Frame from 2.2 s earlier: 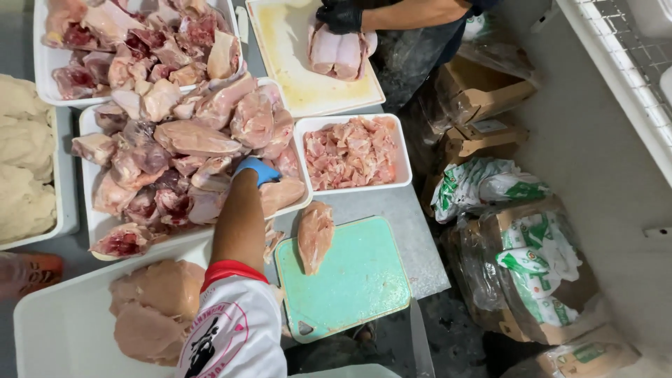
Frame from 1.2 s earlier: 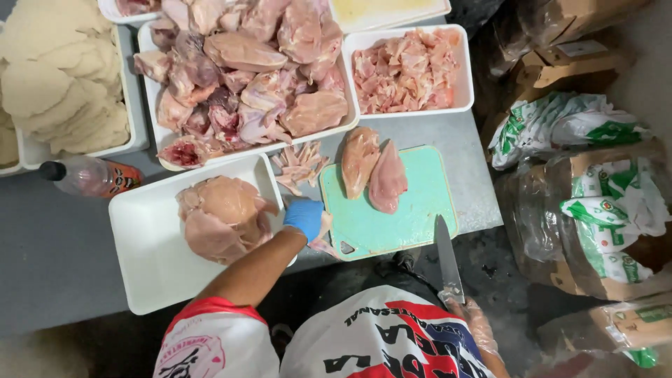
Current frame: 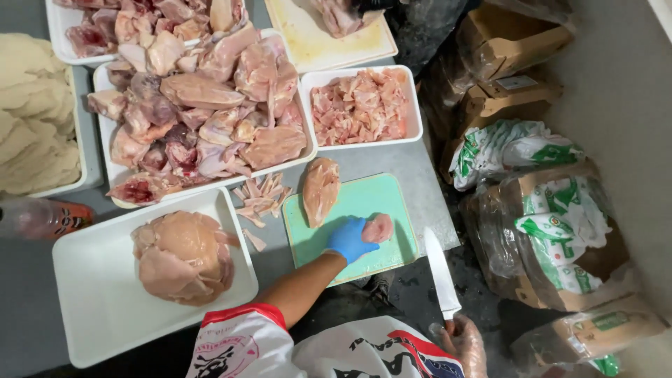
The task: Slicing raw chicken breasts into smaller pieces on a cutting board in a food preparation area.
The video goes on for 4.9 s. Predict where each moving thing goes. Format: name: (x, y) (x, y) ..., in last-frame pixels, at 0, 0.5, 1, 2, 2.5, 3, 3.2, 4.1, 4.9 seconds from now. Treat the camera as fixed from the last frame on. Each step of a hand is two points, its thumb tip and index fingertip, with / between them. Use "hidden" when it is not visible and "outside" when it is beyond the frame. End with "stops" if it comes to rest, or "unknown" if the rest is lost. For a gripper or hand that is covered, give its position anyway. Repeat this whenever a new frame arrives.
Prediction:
large kitchen knife: (444, 286) (415, 262) (404, 249) hidden hidden (440, 237) (422, 259) (399, 251) (400, 278)
pink chicken breast: (373, 230) (374, 236) (373, 234) (349, 212) stops
small pink chicken tenderloin: hidden hidden hidden hidden hidden (401, 216) (388, 230) (391, 220) (393, 223)
left hand: (378, 246)/(366, 232) (367, 220)/(371, 214) (372, 223)/(360, 226) (398, 254)/(399, 243) (389, 240)/(383, 217) (396, 229)/(397, 201) (381, 260)/(382, 229) (398, 231)/(398, 208) (396, 231)/(398, 208)
right hand: (439, 327)/(448, 328) (424, 302)/(427, 301) (411, 280)/(418, 285) unknown

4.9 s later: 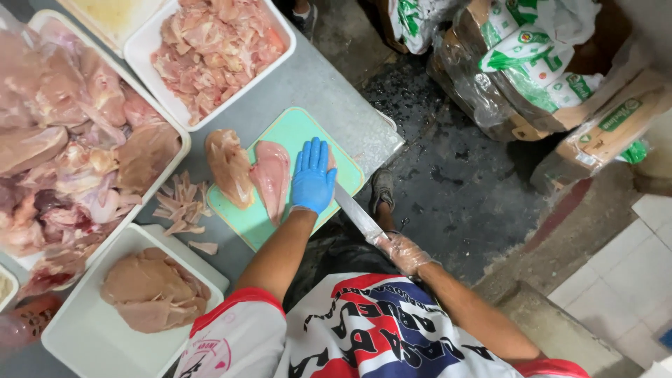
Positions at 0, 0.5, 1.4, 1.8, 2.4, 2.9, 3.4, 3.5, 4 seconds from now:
large kitchen knife: (358, 215) (356, 211) (351, 202) (340, 198) (353, 205) (355, 221) (382, 185) (375, 178) (343, 180)
small pink chicken tenderloin: (329, 163) (326, 168) (320, 176) (318, 179) (319, 176) (314, 177) (317, 184) (290, 202) (106, 310)
left hand: (335, 169)/(326, 144) (337, 144)/(340, 144) (314, 171)/(312, 155) (314, 170)/(311, 158) (312, 169)/(311, 158) (308, 167)/(306, 161) (314, 183)/(316, 171) (285, 203)/(286, 193) (123, 304)/(110, 307)

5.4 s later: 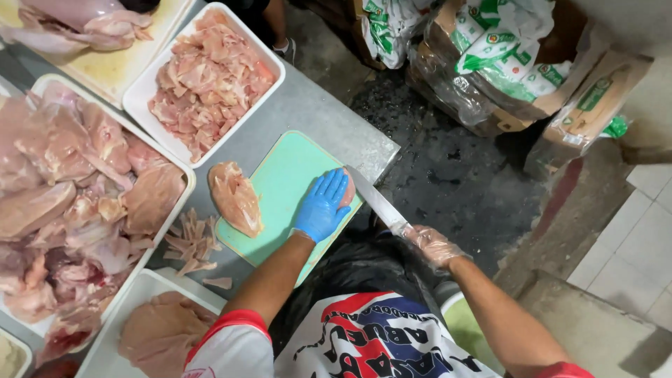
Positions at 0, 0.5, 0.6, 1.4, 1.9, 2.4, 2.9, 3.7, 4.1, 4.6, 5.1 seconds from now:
large kitchen knife: (384, 208) (368, 197) (369, 203) (346, 228) (372, 264) (385, 220) (356, 186) (352, 209) (339, 221) (342, 258) (383, 254)
pink chicken breast: (338, 193) (342, 190) (342, 191) (338, 194) (331, 213) (331, 213) (334, 198) (332, 199) (331, 200) (332, 205) (332, 216)
thin pink chicken slice: hidden hidden hidden hidden (330, 186) (266, 164) (270, 181) stops
left hand: (350, 207)/(346, 178) (348, 209)/(347, 180) (348, 208)/(348, 180) (347, 206)/(347, 178) (328, 200)/(335, 189) (304, 188)/(299, 160) (345, 217)/(346, 188) (341, 214)/(346, 188) (343, 215)/(348, 189) (339, 210)/(346, 187) (321, 222)/(323, 216)
right hand: (401, 226)/(402, 230) (383, 204)/(386, 216) (386, 209)/(392, 221) (359, 232)/(368, 238) (392, 273)/(409, 270) (401, 242)/(395, 249) (373, 202)/(376, 224) (362, 216)/(379, 233) (349, 228)/(364, 237) (369, 277)/(385, 271) (409, 269)/(419, 274)

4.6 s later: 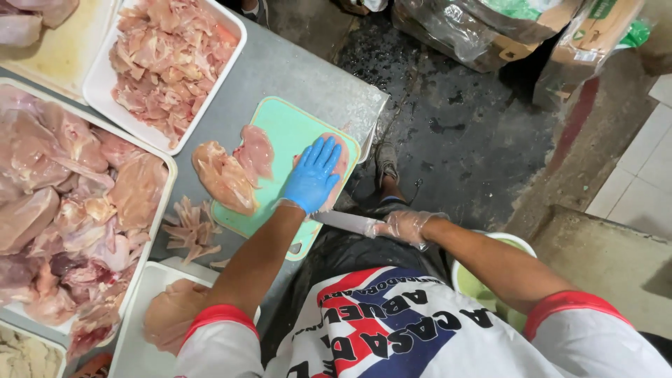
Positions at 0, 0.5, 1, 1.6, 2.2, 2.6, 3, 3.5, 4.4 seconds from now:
large kitchen knife: (344, 220) (386, 210) (329, 224) (378, 175) (360, 154) (350, 154) (360, 167) (350, 175) (345, 208)
thin pink chicken slice: hidden (320, 181) (290, 250) (260, 156) stops
left hand: (335, 173)/(338, 147) (316, 187)/(318, 181) (275, 267)/(274, 263) (307, 163)/(300, 138) (344, 182)/(342, 154) stops
right hand: (374, 236)/(390, 227) (414, 221)/(426, 225) (352, 233)/(370, 237) (393, 196)/(397, 207) (375, 171)/(379, 190) (371, 170)/(380, 188) (377, 177)/(391, 197) (360, 181)/(376, 198) (352, 214)/(368, 222)

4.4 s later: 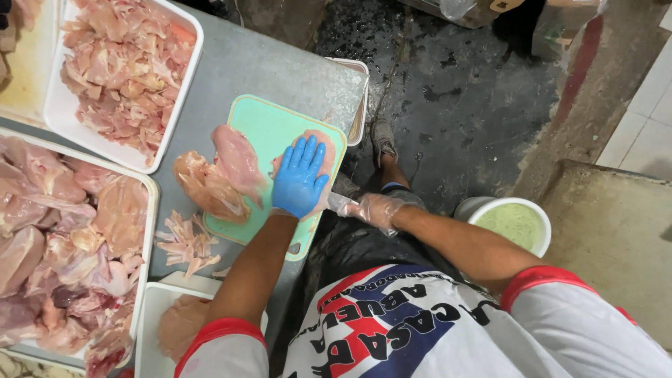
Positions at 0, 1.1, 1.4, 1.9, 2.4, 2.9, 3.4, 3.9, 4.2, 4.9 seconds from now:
large kitchen knife: (334, 202) (381, 212) (348, 201) (335, 234) (347, 246) (390, 139) (413, 113) (431, 87) (420, 80) (357, 123)
pink chicken breast: (311, 168) (318, 163) (318, 163) (318, 163) (318, 163) (318, 163) (334, 159) (258, 168) (273, 159) (211, 328)
thin pink chicken slice: (238, 162) (238, 162) (238, 162) (238, 162) (238, 162) (238, 162) (238, 162) (252, 182) (263, 177) hidden
wide thin chicken slice: hidden (292, 174) (281, 185) (268, 206) (234, 236) (312, 191) (339, 170) (264, 165) (277, 154) (211, 328)
left hand: (326, 173)/(324, 146) (254, 165)/(246, 158) (235, 183)/(225, 181) (225, 215)/(211, 215) (203, 269)/(183, 275) (296, 182)/(288, 166) (337, 158)/(332, 140) (248, 157)/(232, 140) (249, 150)/(248, 143) (202, 275)/(165, 284)
right hand: (340, 208)/(360, 212) (405, 229)/(423, 224) (368, 221)/(384, 211) (353, 249)/(382, 245) (370, 250)/(397, 243) (412, 168)/(418, 166) (436, 138)/(441, 143) (456, 113)/(460, 125) (452, 105)/(460, 110) (390, 144)/(398, 134)

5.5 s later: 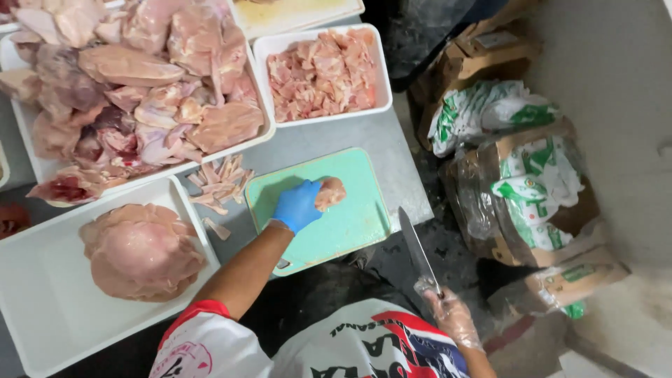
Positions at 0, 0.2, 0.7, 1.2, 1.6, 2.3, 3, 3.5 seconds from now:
large kitchen knife: (419, 258) (406, 256) (372, 228) (324, 220) (367, 214) (378, 239) (368, 248) (370, 270)
tan chicken breast: (323, 195) (322, 205) (328, 208) (283, 210) stops
small tan chicken tenderloin: hidden hidden hidden (206, 248) (316, 209) (356, 209) stops
left hand: (320, 206)/(320, 185) (320, 225)/(317, 207) (335, 219)/(331, 217) (239, 229)/(231, 242) (319, 219)/(321, 203) (358, 227)/(354, 209) (362, 217)/(359, 191) (362, 217)/(360, 192)
right hand: (427, 291)/(429, 293) (422, 283)/(425, 284) (396, 262)/(405, 262) (345, 245)/(356, 242) (374, 252)/(385, 248) (388, 265)/(381, 274) (377, 264)/(371, 273) (383, 292)/(378, 300)

